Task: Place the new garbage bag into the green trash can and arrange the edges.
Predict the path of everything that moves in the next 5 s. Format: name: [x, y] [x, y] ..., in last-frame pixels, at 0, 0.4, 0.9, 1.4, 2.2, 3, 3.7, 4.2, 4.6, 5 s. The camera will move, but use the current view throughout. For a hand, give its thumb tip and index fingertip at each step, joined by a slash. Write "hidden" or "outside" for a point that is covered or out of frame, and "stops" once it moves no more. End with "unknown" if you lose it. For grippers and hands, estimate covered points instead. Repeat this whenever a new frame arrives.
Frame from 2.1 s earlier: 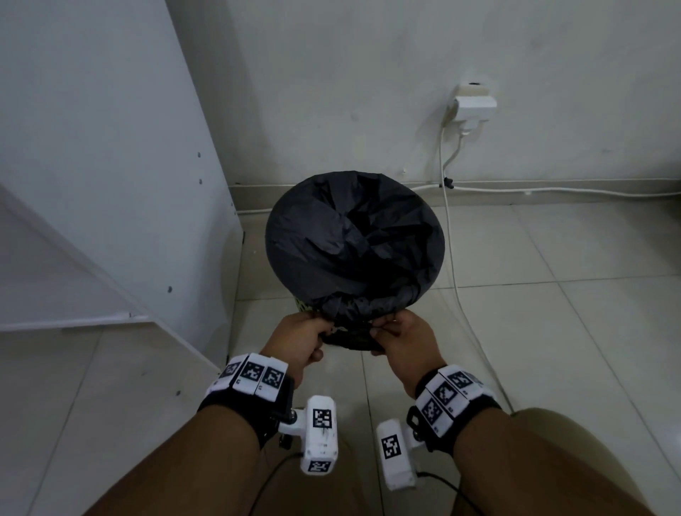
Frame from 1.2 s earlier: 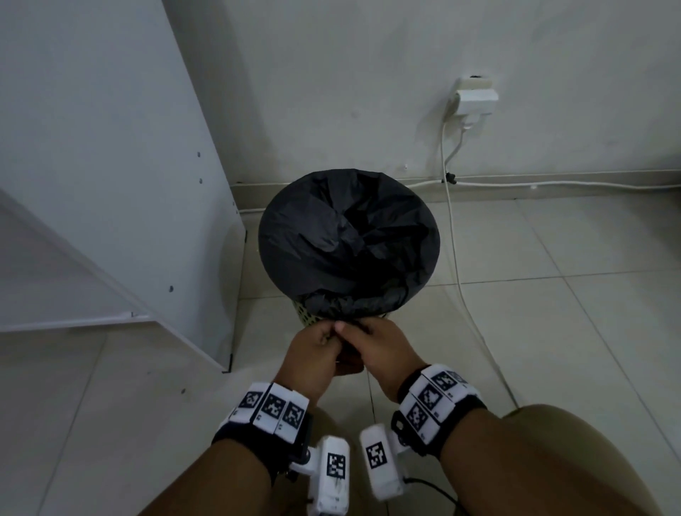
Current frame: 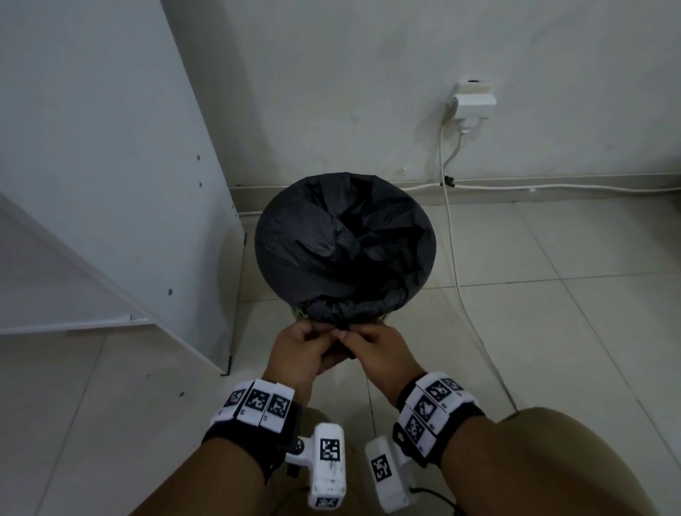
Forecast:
green perforated trash can: [345, 261] [343, 260] [342, 261] [338, 256] [340, 253] [347, 247] stops
black garbage bag: [345, 249] [344, 249] [342, 249] [337, 245] [341, 243] [348, 236] [352, 234] stops
left hand: [336, 332]/[341, 328] [337, 323]/[337, 334] [335, 328]/[338, 325] [325, 324]/[327, 319] [297, 316]/[299, 324] [309, 280]/[313, 287] [304, 272]/[303, 277] [306, 270]/[308, 282] [302, 272]/[315, 290] [305, 276]/[315, 284]
right hand: [343, 332]/[344, 349] [353, 335]/[339, 332] [346, 335]/[347, 349] [364, 317]/[371, 312] [353, 309]/[367, 308] [345, 303]/[362, 303] [341, 297]/[357, 300] stops

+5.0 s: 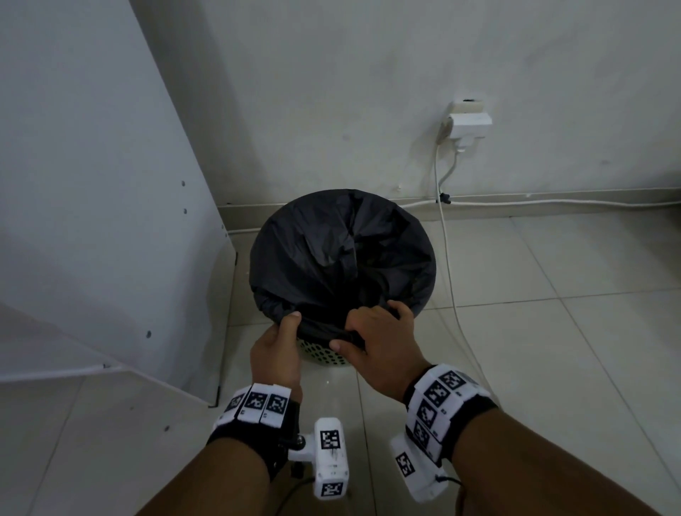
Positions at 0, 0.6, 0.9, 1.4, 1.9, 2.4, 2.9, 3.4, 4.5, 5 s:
left hand: [295, 312]/[305, 320] [293, 308]/[290, 314] [293, 305]/[299, 323] [294, 304]/[295, 314] [289, 306]/[277, 317] [292, 305]/[298, 327] [291, 303]/[282, 306] [291, 306]/[300, 334] [289, 303]/[264, 312] [289, 304]/[274, 304]
right hand: [334, 338]/[352, 338] [333, 334]/[351, 334] [334, 334]/[352, 334] [333, 334]/[350, 334] [333, 335]/[350, 334] [334, 334]/[351, 334] [333, 334]/[351, 334] [333, 333]/[350, 333] [334, 332]/[350, 333] [337, 322]/[348, 324]

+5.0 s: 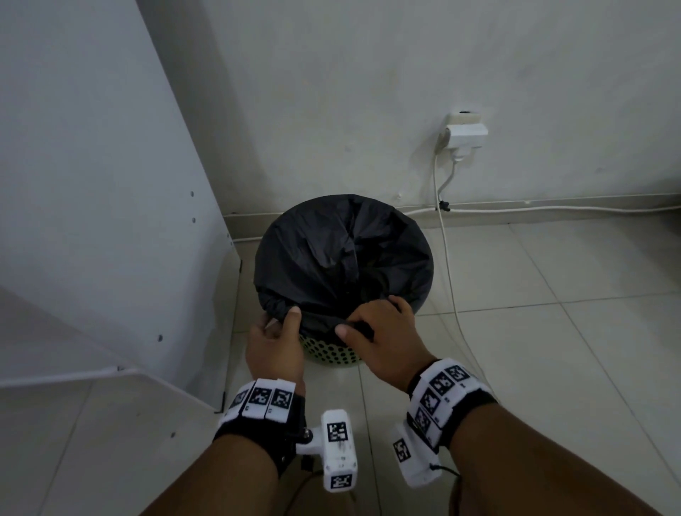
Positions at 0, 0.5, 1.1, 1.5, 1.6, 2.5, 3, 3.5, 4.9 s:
green perforated trash can: [343, 281] [347, 281] [347, 283] [348, 284] [348, 283] [355, 285] [361, 292] [358, 290] [345, 290]
black garbage bag: [344, 268] [348, 269] [348, 272] [348, 269] [348, 269] [356, 272] [363, 276] [358, 276] [346, 277]
left hand: [294, 308]/[280, 309] [293, 301]/[294, 308] [293, 296]/[302, 316] [331, 313]/[330, 320] [329, 313]/[330, 319] [334, 320]/[333, 318] [320, 319]/[321, 311] [311, 308]/[313, 306] [336, 332]/[337, 331]
right hand: [341, 325]/[351, 327] [403, 300]/[396, 320] [393, 314]/[381, 323] [379, 323]/[378, 321] [376, 325]/[376, 320] [376, 335]/[381, 334] [413, 313]/[402, 321] [401, 324]/[398, 326] [377, 335]/[375, 331]

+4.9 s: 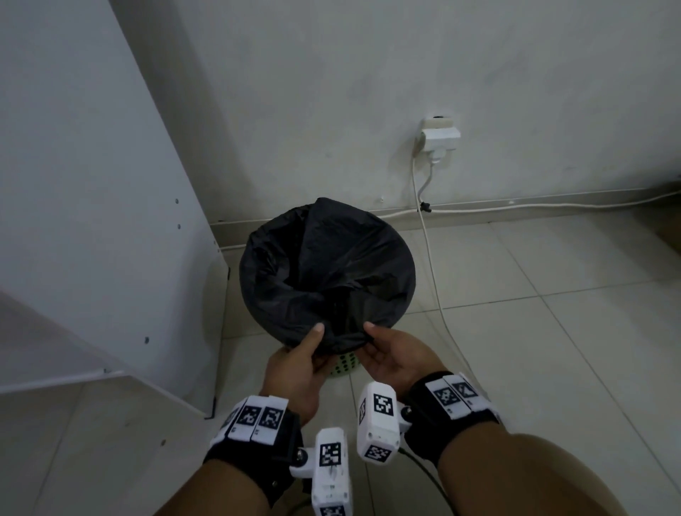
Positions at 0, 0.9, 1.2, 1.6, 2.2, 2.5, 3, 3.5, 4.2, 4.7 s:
green perforated trash can: [328, 286] [322, 291] [315, 289] [313, 289] [311, 290] [318, 291] [320, 300] [335, 340] [311, 347] [310, 341]
black garbage bag: [328, 275] [321, 278] [314, 276] [313, 277] [311, 277] [316, 279] [320, 296] [335, 338] [322, 353] [318, 344]
left hand: [320, 327]/[322, 327] [270, 309]/[275, 309] [300, 325]/[303, 324] [269, 317]/[270, 314] [307, 330]/[306, 329] [298, 334]/[296, 329] [308, 375]/[298, 360] [244, 323]/[251, 316] [223, 338]/[232, 315] [226, 326]/[239, 306]
right hand: [359, 328]/[358, 324] [373, 318]/[368, 319] [349, 333]/[349, 332] [366, 312]/[364, 314] [355, 323]/[354, 322] [372, 307]/[368, 313] [388, 333]/[389, 331] [407, 310]/[413, 301] [284, 352]/[320, 309] [282, 313]/[291, 332]

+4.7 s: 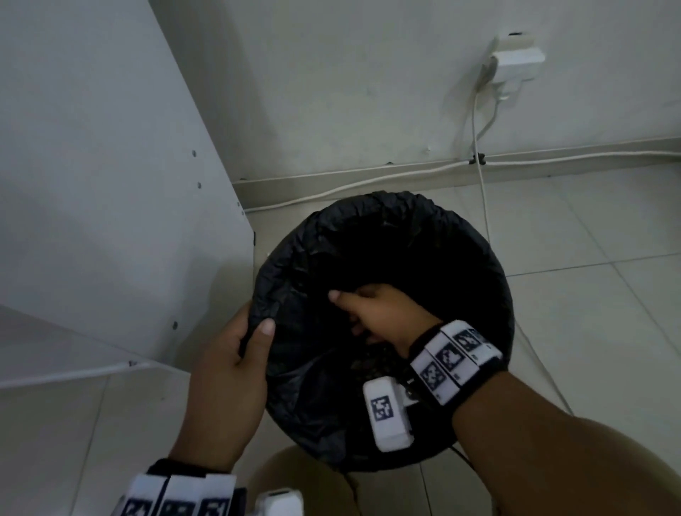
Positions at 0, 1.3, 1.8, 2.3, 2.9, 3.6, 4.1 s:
green perforated trash can: [381, 333] [369, 330] [364, 330] [361, 333] [350, 328] [371, 319] [384, 328]
black garbage bag: [381, 331] [369, 328] [364, 328] [344, 334] [333, 329] [371, 317] [384, 326]
left hand: [274, 314]/[288, 288] [260, 302]/[277, 286] [380, 313]/[366, 321] [383, 348]/[369, 296] [400, 330]/[370, 266] [297, 283]/[275, 283] [286, 318]/[272, 296]
right hand: [330, 290]/[339, 311] [389, 269]/[399, 249] [469, 281]/[476, 281] [466, 277]/[480, 279] [457, 270]/[472, 272] [476, 263]/[490, 269] [351, 300]/[368, 320]

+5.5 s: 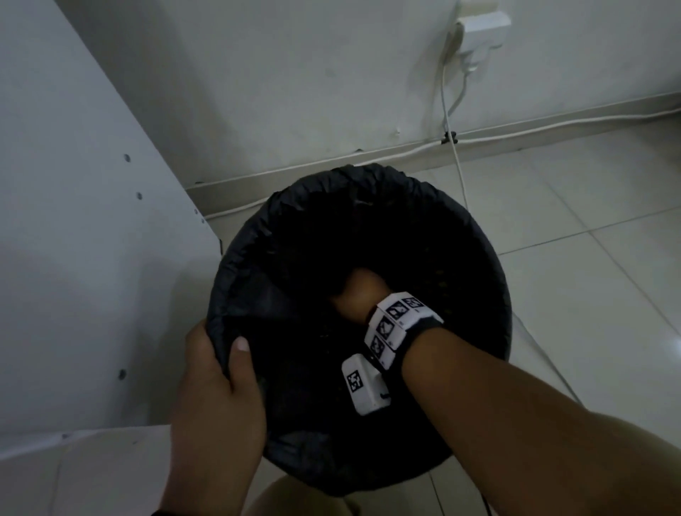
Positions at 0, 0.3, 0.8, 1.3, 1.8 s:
green perforated trash can: [359, 331] [379, 343] [367, 314] [355, 301] [358, 334]
black garbage bag: [359, 329] [376, 340] [367, 311] [354, 296] [354, 320]
left hand: [240, 333]/[229, 317] [259, 340]/[249, 318] [255, 305]/[247, 299] [235, 337]/[258, 306] [242, 402]/[236, 353]
right hand: [328, 298]/[339, 299] [289, 266]/[284, 286] [389, 245]/[387, 268] [474, 311]/[466, 295] [467, 307]/[456, 300]

